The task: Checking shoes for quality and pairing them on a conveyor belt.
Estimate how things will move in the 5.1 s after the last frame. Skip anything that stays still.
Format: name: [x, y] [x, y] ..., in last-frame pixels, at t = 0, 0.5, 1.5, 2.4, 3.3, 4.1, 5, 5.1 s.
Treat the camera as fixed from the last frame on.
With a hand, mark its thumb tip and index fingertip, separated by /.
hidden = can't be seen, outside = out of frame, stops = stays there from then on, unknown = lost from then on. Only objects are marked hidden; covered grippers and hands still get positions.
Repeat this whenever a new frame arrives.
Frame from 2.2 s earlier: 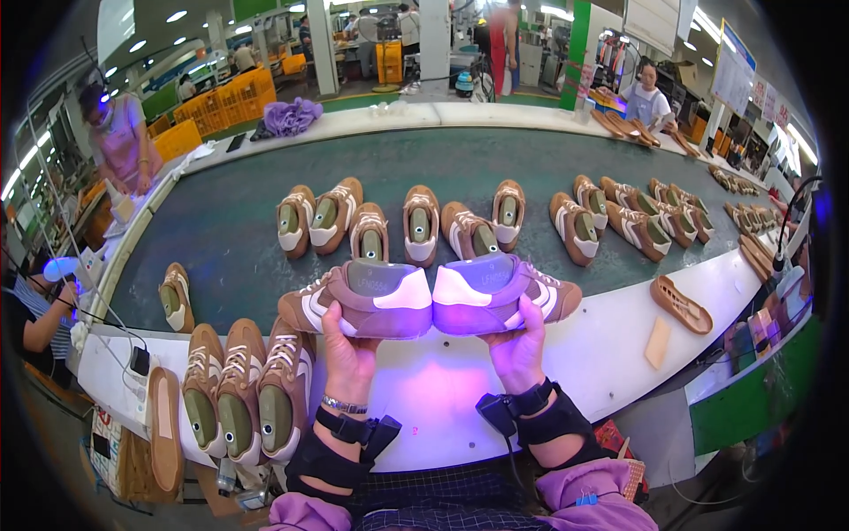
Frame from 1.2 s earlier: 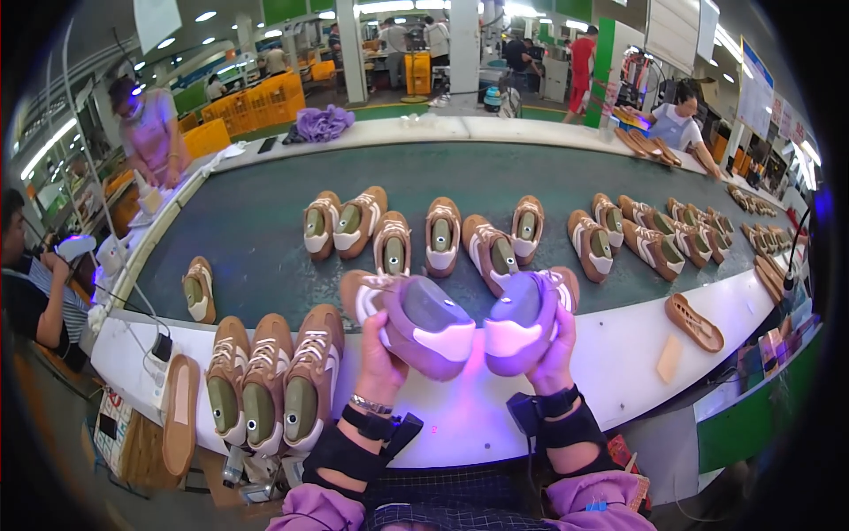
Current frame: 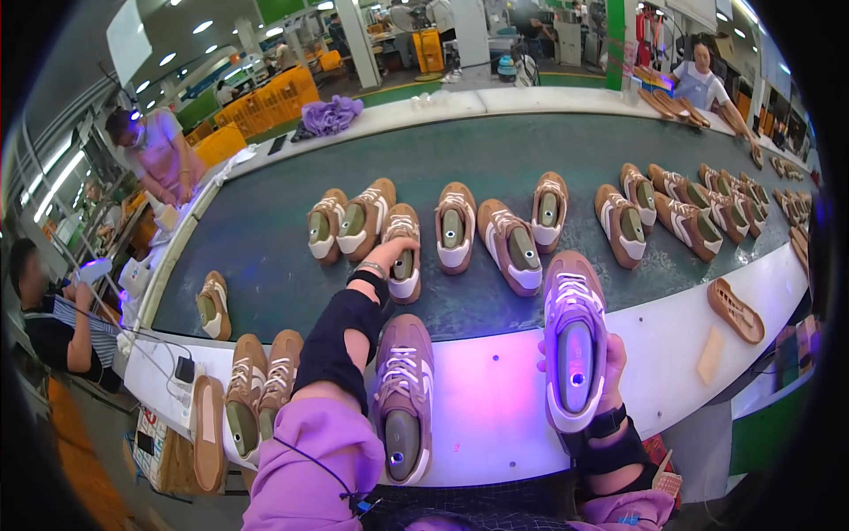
brown sneaker with white stripes: [574, 341] [583, 335] [583, 335] [665, 355] [621, 357] [586, 364] [552, 379] [551, 382]
brown sneaker with white stripes: [402, 252] [407, 240] [359, 386] [361, 392] [214, 407] [230, 396] stops
brown sneaker with white stripes: [280, 378] [280, 378] [280, 378] [280, 378] [280, 378] [280, 378] [293, 419] [295, 416]
left hand: [410, 246]/[401, 246] [400, 232]/[401, 230] [371, 416]/[336, 366] [342, 400]/[338, 360] [195, 425]/[188, 396] [221, 420]/[208, 392] [319, 454]/[282, 420] [320, 452]/[284, 420]
right hand: [613, 322]/[559, 320] [620, 320]/[567, 317] [610, 323]/[583, 315] [694, 341]/[664, 334] [651, 345]/[614, 338] [619, 351]/[575, 350] [596, 359]/[547, 364] [587, 362]/[540, 366]

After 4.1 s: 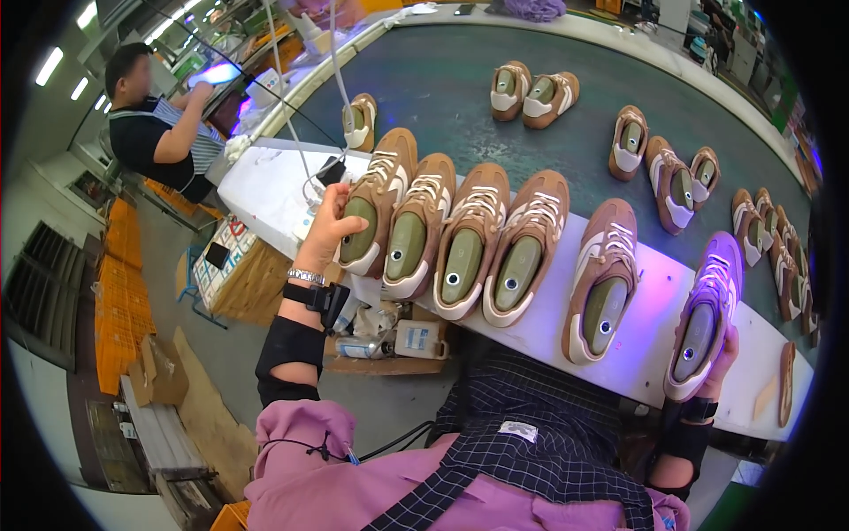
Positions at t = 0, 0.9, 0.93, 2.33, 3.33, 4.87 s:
brown sneaker with white stripes: [704, 316] [682, 311] [682, 311] [733, 286] [720, 308] [748, 283]
brown sneaker with white stripes: [468, 240] [471, 233] [474, 231] [726, 224] [695, 277] [667, 211]
left hand: [361, 221]/[354, 189] [470, 285]/[446, 237] [472, 283]/[447, 237] [691, 309]/[689, 245] [691, 282]/[691, 261] [656, 200]/[656, 191]
right hand: [731, 318]/[700, 300] [719, 311]/[681, 296] [714, 308]/[679, 294] [751, 312]/[722, 264] [737, 320]/[713, 293] [766, 294]/[756, 272]

